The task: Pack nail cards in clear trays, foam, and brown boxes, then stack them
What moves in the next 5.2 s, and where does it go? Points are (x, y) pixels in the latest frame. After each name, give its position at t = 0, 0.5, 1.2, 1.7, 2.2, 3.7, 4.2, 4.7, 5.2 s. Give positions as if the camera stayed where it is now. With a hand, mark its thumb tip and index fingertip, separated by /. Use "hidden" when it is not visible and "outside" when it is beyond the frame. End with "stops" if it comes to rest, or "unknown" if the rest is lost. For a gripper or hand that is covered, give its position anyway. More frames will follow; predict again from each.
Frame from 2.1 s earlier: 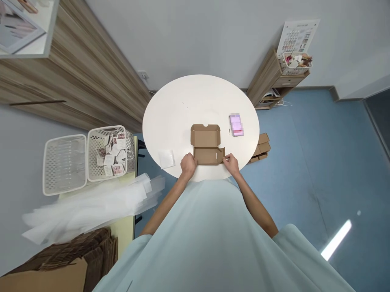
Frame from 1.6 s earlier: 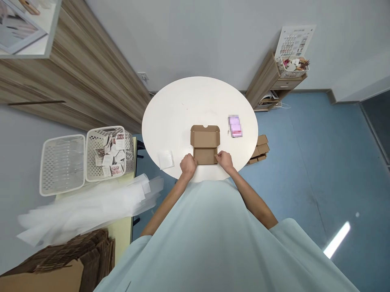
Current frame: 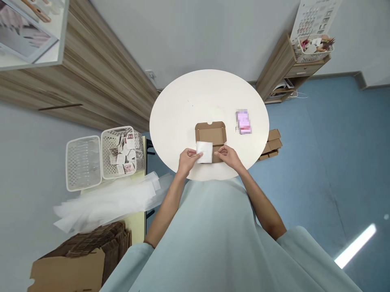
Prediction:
brown cardboard box: (211, 144) (211, 144) (211, 144) (210, 144) (210, 141) (213, 154) (212, 156) (212, 154) (213, 152)
white foam-wrapped packet: (204, 152) (214, 151) (210, 150) (205, 150) (205, 150) hidden hidden hidden hidden
left hand: (202, 153)/(195, 153) (209, 155)/(207, 151) (210, 158)/(210, 155) (196, 136)/(188, 131) (199, 136)/(193, 125) (201, 166)/(204, 159) stops
right hand: (216, 153)/(219, 152) (220, 154)/(219, 152) (218, 156)/(216, 157) (219, 132)/(224, 127) (220, 132)/(223, 122) (225, 166)/(223, 162) (226, 164)/(223, 163) (226, 162)/(223, 163) (226, 160)/(225, 158)

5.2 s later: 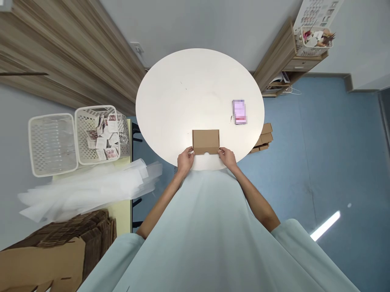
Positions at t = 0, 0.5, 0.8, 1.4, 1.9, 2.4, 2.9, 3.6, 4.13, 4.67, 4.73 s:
brown cardboard box: (206, 142) (206, 141) (207, 145) (206, 144) (206, 142) (206, 142) (206, 142) (231, 165) (271, 155) (292, 138) (291, 138)
left hand: (193, 153)/(194, 147) (194, 151)/(193, 144) (190, 146)/(192, 146) (191, 144)/(190, 142) (192, 143)/(188, 138) (194, 141)/(193, 139) (195, 141)/(193, 139) (224, 172)/(219, 167) (263, 164)/(260, 158) (286, 146)/(283, 143) (286, 146)/(283, 143)
right hand: (219, 151)/(218, 149) (218, 148)/(217, 144) (221, 144)/(219, 148) (220, 143)/(220, 141) (220, 142)/(221, 138) (220, 139)/(218, 137) (221, 138)/(218, 137) (247, 168)/(242, 164) (286, 158)/(278, 156) (301, 140)/(298, 141) (300, 140)/(296, 141)

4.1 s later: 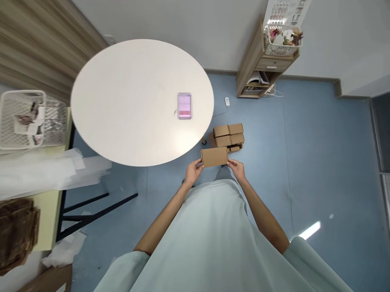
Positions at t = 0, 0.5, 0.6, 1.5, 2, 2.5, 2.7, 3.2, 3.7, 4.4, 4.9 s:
brown cardboard box: (214, 157) (251, 141) (250, 140) (237, 138) (238, 139) (238, 139) (238, 139) (238, 139) (238, 139) (238, 139) hidden
left hand: (205, 165)/(204, 159) (242, 149)/(242, 145) (243, 148)/(242, 145) unknown
right hand: (227, 161)/(226, 159) (260, 144)/(258, 145) (260, 143)/(258, 144) (245, 141)/(244, 141) (249, 141)/(249, 143) (253, 134)/(252, 137) (249, 133)/(249, 135) (198, 152)/(202, 151) (117, 185)/(126, 180) (1, 168)/(30, 166) outside/(9, 140)

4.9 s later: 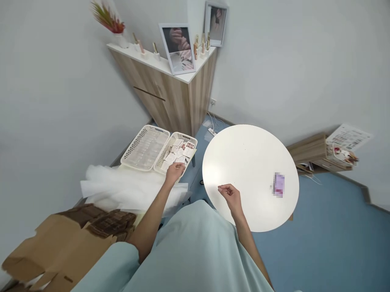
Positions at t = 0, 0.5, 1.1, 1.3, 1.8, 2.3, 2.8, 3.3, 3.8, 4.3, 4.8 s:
card with dark press-on nails: hidden (181, 152) (203, 155) (224, 170) (247, 189) (246, 187) (242, 186) (235, 186) (234, 185) (237, 189) (238, 188)
left hand: (186, 164)/(184, 166) (186, 154)/(184, 155) (199, 159)/(198, 162) (220, 173)/(217, 176) (243, 192)/(236, 193) (242, 181)/(238, 184) (240, 180)/(237, 177) (233, 178)/(237, 183) (235, 183)/(230, 177) (234, 187)/(231, 182) (239, 191)/(236, 182)
right hand: (219, 188)/(220, 190) (217, 193)/(219, 194) (225, 188)/(225, 189) (236, 184)/(235, 185) (256, 187)/(252, 188) (255, 193)/(251, 193) (249, 193)/(247, 193) (242, 191)/(242, 192) (235, 192)/(234, 195) (244, 193)/(242, 197) (241, 192)/(238, 195)

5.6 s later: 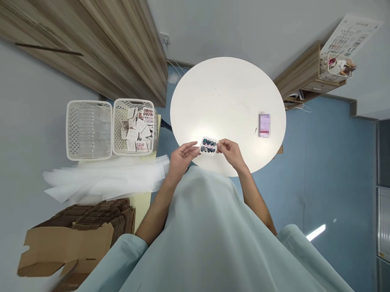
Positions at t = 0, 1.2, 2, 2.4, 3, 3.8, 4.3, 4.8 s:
card with dark press-on nails: (209, 146) (208, 151) (205, 151) (207, 150) (191, 148) hidden hidden hidden
left hand: (201, 150)/(197, 143) (210, 157)/(205, 148) (211, 157)/(198, 143) (203, 151)/(208, 152) (180, 152)/(181, 152) (107, 144)/(107, 139) (91, 135)/(80, 127) (89, 123)/(70, 119)
right hand: (216, 143)/(217, 148) (221, 148)/(219, 150) (216, 149)/(216, 152) (204, 159)/(206, 139) (191, 155)/(187, 143) (163, 146)/(161, 130) (139, 147)/(134, 131) (141, 149)/(137, 133)

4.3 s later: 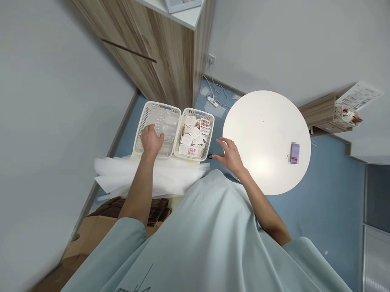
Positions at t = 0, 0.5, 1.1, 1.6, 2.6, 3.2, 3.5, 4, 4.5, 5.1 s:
clear hinged plastic tray: hidden (152, 126) (184, 129) (261, 154) (280, 170) (270, 172) (268, 175) (270, 172) (265, 174) (230, 174)
left hand: (164, 134)/(157, 125) (165, 123)/(151, 116) (193, 133)/(171, 111) (265, 164)/(260, 140) (280, 167)/(265, 150) (278, 180)/(265, 160) (274, 180)/(262, 162) (273, 181)/(260, 160) (266, 176)/(256, 159) (233, 177)/(224, 168)
right hand: (214, 154)/(215, 140) (215, 156)/(216, 142) (218, 156)/(220, 141) (259, 164)/(265, 147) (283, 182)/(279, 164) (272, 184)/(267, 169) (274, 182)/(266, 171) (279, 168)/(271, 171) (275, 167)/(268, 170) (238, 163)/(238, 156)

